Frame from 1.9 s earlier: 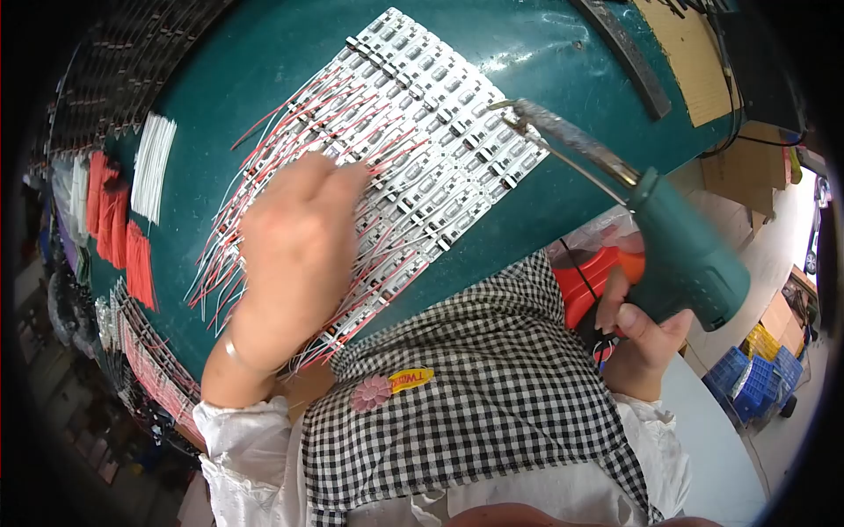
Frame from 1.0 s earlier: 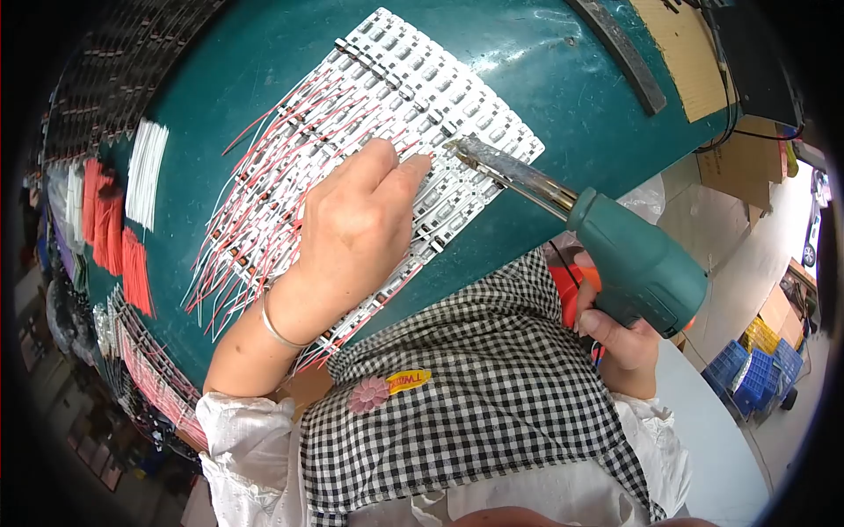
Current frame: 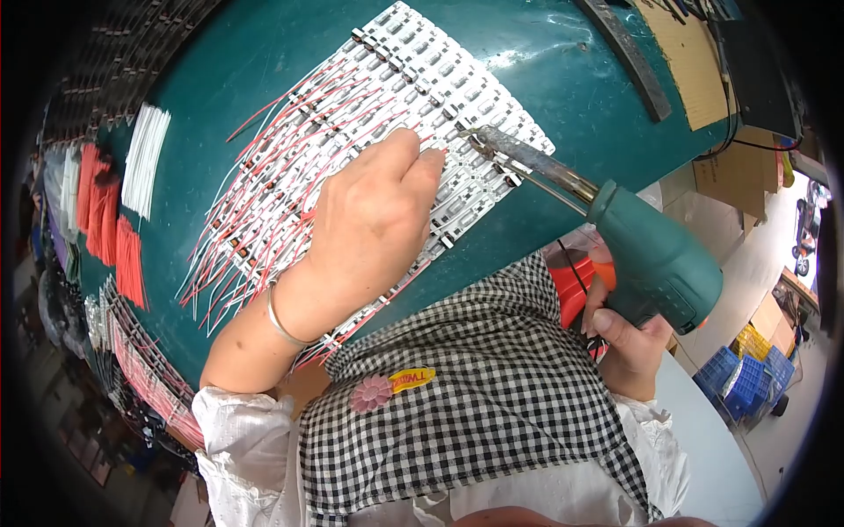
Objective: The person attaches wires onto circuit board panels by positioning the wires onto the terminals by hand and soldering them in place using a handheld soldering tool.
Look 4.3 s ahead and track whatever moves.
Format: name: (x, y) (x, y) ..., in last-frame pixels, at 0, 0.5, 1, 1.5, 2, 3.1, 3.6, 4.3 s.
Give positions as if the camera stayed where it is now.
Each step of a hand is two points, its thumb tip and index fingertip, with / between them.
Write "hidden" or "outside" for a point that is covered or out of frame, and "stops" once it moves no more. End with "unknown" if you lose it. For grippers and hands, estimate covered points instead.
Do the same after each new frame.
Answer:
green soldering gun: (649, 250) (673, 256) (668, 272) (650, 273) (642, 264) (666, 266) (693, 269) (658, 283)
thin red wire: hidden (290, 199) (453, 172) (453, 177) (443, 172) (449, 178) (441, 199) hidden
left hand: (417, 186)/(432, 162) (250, 204)/(259, 182) (429, 181)/(428, 165) (427, 193)/(427, 188) (426, 188)/(416, 199) (432, 191)/(422, 206) (214, 260)/(227, 195) (459, 182)/(463, 178)
right hand: (591, 318)/(606, 261) (620, 314)/(638, 250) (609, 330)/(634, 258) (596, 338)/(618, 265) (594, 324)/(601, 299) (610, 329)/(629, 254) (636, 332)/(660, 251) (610, 337)/(625, 274)

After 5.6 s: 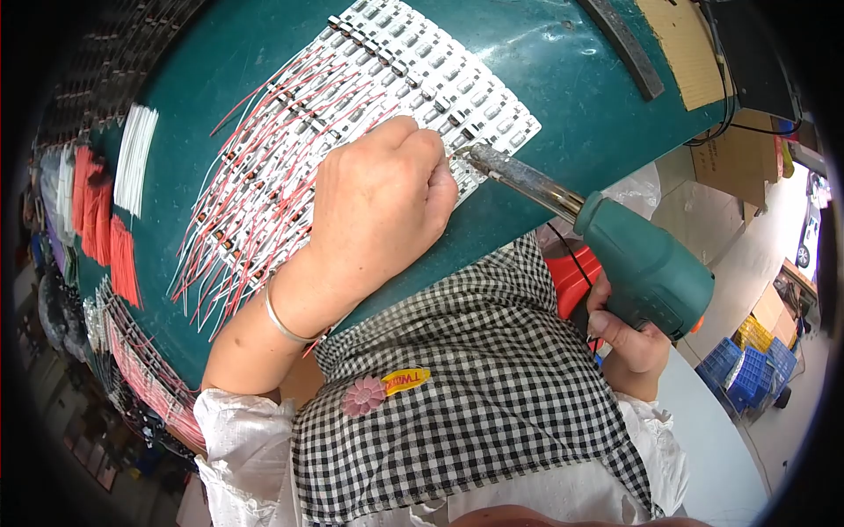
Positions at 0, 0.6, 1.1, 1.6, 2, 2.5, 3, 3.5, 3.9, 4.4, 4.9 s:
green soldering gun: (636, 258) (642, 257) (688, 230) (787, 116) (721, 40) (710, 64) (687, 106) (675, 268) (650, 274) (633, 273) (666, 280)
thin red wire: hidden hidden hidden hidden hidden (124, 262) (130, 224) hidden hidden hidden hidden
left hand: (426, 167)/(427, 167) (426, 164)/(426, 165) (430, 164)/(428, 164) (397, 201)/(410, 194) (157, 272)/(157, 265) (134, 256)/(130, 259) (128, 239)/(125, 225) (435, 188)/(431, 182) (434, 172)/(426, 176) (440, 182)/(427, 187) (442, 177)/(432, 183)
right hand: (588, 321)/(611, 244) (593, 322)/(618, 247) (632, 305)/(645, 211) (763, 136)/(745, 70) (677, 67)/(659, 38) unknown

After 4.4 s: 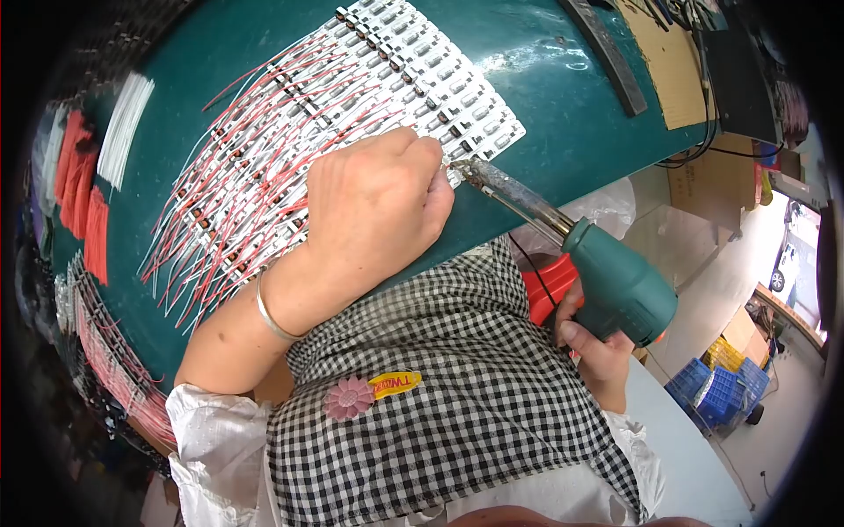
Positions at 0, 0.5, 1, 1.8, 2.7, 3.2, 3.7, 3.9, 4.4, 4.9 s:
green soldering gun: (613, 277) (646, 283) (642, 281) (634, 291) (620, 279) (646, 274) (623, 277) (617, 278) (618, 277) (639, 274)
left hand: (431, 176)/(419, 178) (434, 170)/(424, 176) (430, 169)/(425, 172) (447, 185)/(444, 188) (443, 186)/(442, 189) (446, 189)/(443, 190) stops
right hand: (562, 330)/(572, 287) (578, 339)/(598, 269) (584, 338)/(602, 270) (587, 343)/(598, 278) (572, 330)/(590, 264) (594, 330)/(600, 271) (576, 328)/(587, 271) (569, 330)/(585, 269) (574, 320)/(587, 268) (592, 333)/(593, 265)

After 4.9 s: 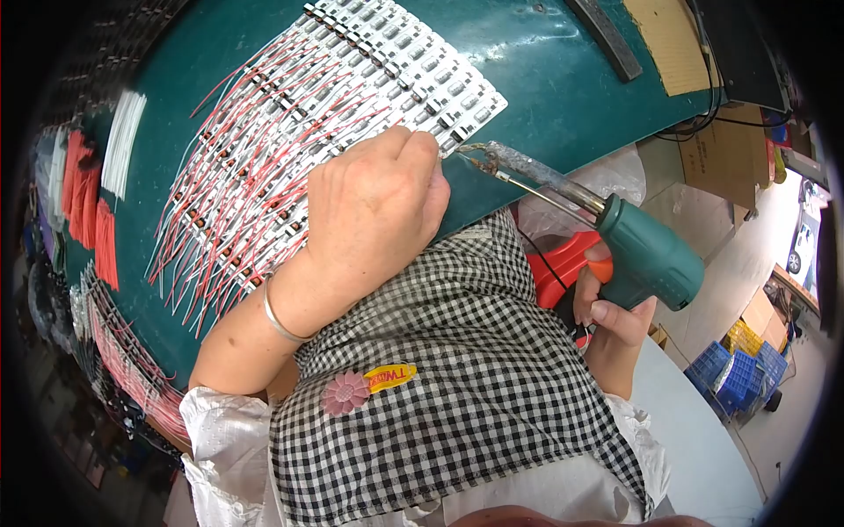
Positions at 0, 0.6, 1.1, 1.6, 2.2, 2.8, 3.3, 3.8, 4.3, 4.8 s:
green soldering gun: (644, 249) (678, 225) (677, 123) (630, 76) (631, 166) (592, 188) (651, 228) (620, 128) (612, 55) (571, 42)
circuit board panel with red and white wires: (334, 133) (334, 133) (334, 133) (329, 138) (337, 199) (339, 192) (346, 189) (237, 248) (104, 433) (101, 402)
left hand: (428, 170)/(418, 168) (279, 272)/(278, 272) (194, 91)/(196, 99) (218, 110)/(202, 136) (201, 195)/(199, 193) (261, 133)/(244, 121) (227, 142)/(249, 150) (149, 322)/(154, 304) (112, 425)/(110, 415) (127, 404)/(128, 393)
right hand: (595, 315)/(594, 241) (633, 292)/(626, 214) (634, 200)/(608, 105) (573, 165)/(552, 70) (569, 250)/(563, 155) (519, 219)/(549, 155) (519, 240)/(574, 181) (456, 194)/(511, 91) (470, 145)/(501, 40) (459, 132)/(492, 38)

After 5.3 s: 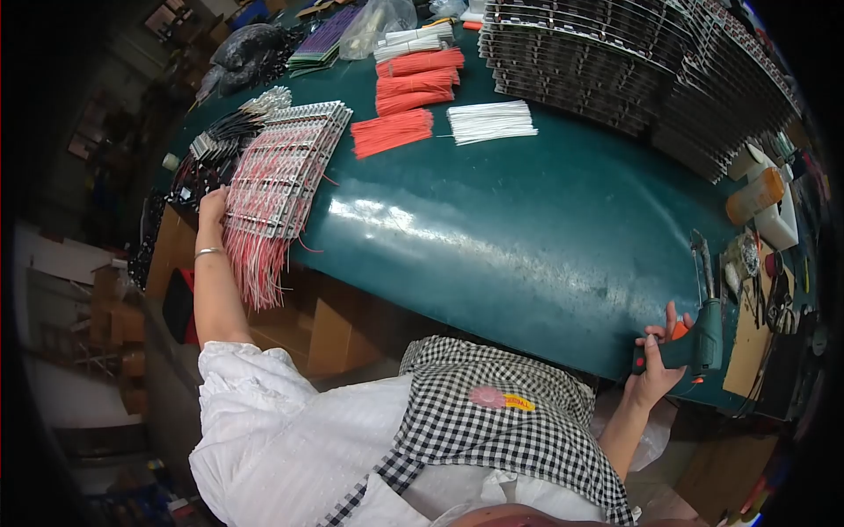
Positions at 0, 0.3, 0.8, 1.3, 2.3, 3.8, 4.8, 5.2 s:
green soldering gun: (705, 332) (718, 348) (719, 360) (722, 356) (773, 395) (790, 333) (692, 322) (692, 324)
bare white circuit board panel: hidden hidden outside outside (644, 265) (613, 285) (604, 289) (604, 289)
left hand: (227, 186)/(233, 188) (215, 149)/(207, 147) outside outside (559, 242)/(591, 234) (585, 348)/(610, 306) (502, 130)/(492, 126) (502, 125)/(494, 123)
right hand: (650, 335)/(684, 313) (666, 347)/(700, 327) (674, 354)/(704, 336) (676, 353)/(705, 335) (756, 396)/(766, 370) (751, 343)/(774, 322) (644, 336)/(666, 312) (643, 336)/(666, 312)

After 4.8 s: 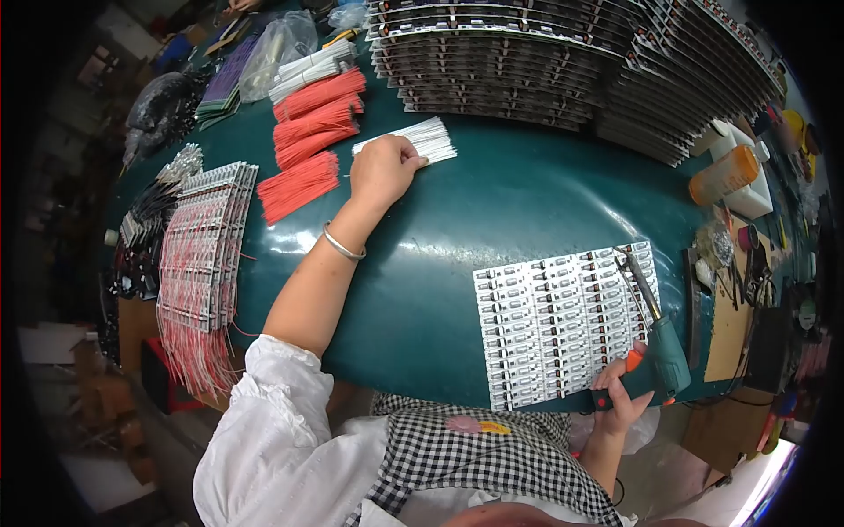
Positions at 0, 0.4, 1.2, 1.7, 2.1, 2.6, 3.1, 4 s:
green soldering gun: (666, 353) (666, 354) (668, 357) (669, 356) (675, 363) (650, 344) (611, 348) (608, 325)
small bunch of white wires: (419, 154) (423, 157) (423, 159) (443, 166) (472, 218) (521, 368) (493, 368) (529, 363)
left hand: (423, 163)/(411, 161) (422, 158)/(413, 158) (423, 162)/(419, 160) (445, 160)/(452, 158) (479, 200)/(489, 202) (537, 362)/(538, 363) (535, 349)/(537, 350) (533, 368)/(550, 314)
right hand: (614, 378)/(637, 342) (613, 379)/(636, 341) (618, 380)/(639, 342) (618, 381)/(639, 343) (627, 384)/(648, 346) (589, 388)/(614, 324) (562, 386)/(582, 334) (550, 361)/(557, 347)

